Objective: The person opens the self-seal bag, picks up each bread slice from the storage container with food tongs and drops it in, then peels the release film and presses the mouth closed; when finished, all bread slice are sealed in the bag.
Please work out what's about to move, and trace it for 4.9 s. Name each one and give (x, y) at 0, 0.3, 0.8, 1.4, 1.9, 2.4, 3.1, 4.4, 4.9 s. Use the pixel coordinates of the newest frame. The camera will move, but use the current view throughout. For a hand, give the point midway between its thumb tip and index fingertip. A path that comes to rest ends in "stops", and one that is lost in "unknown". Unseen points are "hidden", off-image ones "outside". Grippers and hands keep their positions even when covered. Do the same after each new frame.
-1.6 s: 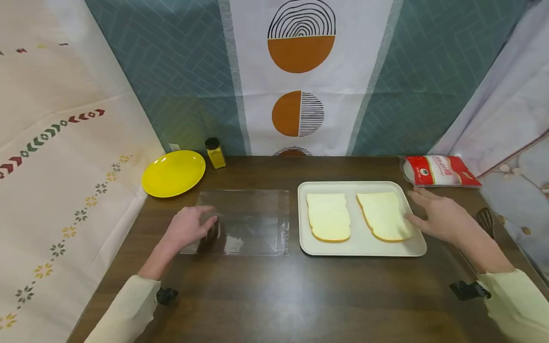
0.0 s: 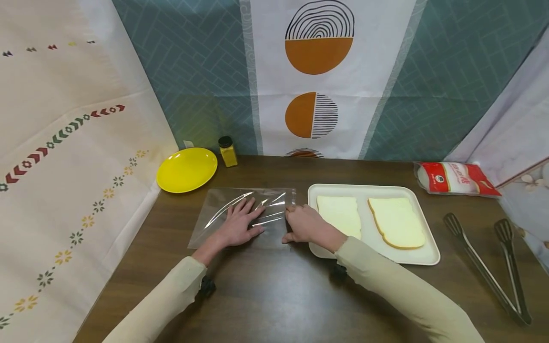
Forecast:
left hand: (261, 219) (259, 217) (258, 218) (258, 216) (253, 211) (251, 211) (253, 214) (246, 209) (245, 208)

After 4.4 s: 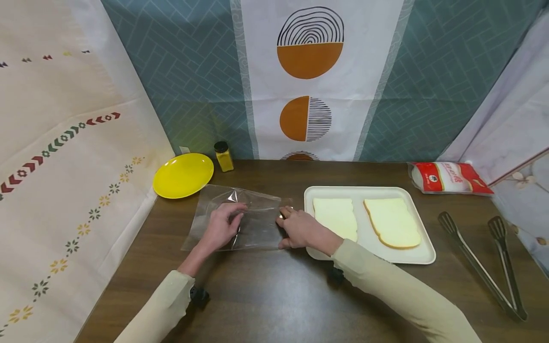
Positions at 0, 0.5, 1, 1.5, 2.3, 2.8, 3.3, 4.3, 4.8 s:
metal food tongs: (494, 265) (494, 265) (494, 265) (494, 265) (493, 264) (491, 262) (486, 259) (446, 269) (434, 273)
right hand: (274, 234) (280, 230) (340, 213) (473, 236) (494, 262) (491, 257) (484, 250) (445, 262) (431, 266)

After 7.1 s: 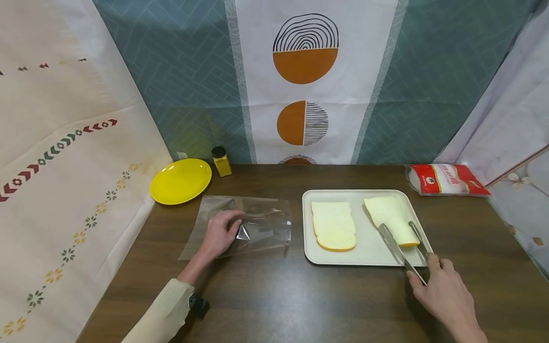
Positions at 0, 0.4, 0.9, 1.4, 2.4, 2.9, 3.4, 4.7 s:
metal food tongs: (422, 268) (425, 267) (404, 258) (379, 252) (335, 237) (314, 232) (300, 230) (290, 227)
wider white bread slice: (391, 221) (391, 216) (357, 217) (331, 223) (289, 229) (272, 227) (260, 227) (254, 228)
right hand: (419, 267) (422, 264) (400, 258) (376, 253) (337, 239) (318, 235) (303, 232) (293, 230)

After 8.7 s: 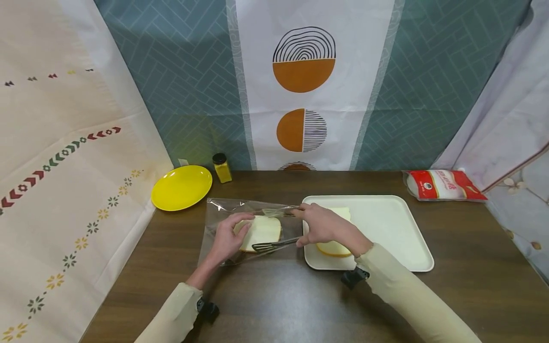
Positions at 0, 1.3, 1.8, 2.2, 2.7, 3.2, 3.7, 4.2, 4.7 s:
metal food tongs: (293, 225) (326, 227) (357, 229) (373, 243) (377, 264) (365, 275) (355, 279) (349, 274) (353, 273)
right hand: (292, 230) (324, 228) (353, 228) (369, 240) (370, 262) (361, 276) (353, 281) (344, 281) (350, 280)

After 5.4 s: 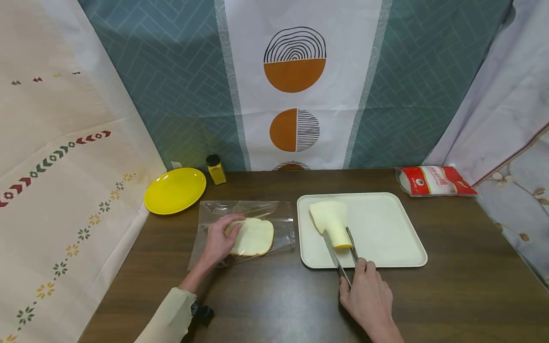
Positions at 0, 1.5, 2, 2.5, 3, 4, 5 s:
metal food tongs: (350, 270) (350, 259) (345, 256) (338, 250) (330, 235) (313, 229) (292, 227)
narrower white bread slice: (332, 223) (302, 229) (297, 229) (288, 230) (282, 227) (268, 227) (253, 226)
right hand: (349, 275) (348, 260) (342, 257) (335, 251) (330, 238) (316, 230) (295, 227)

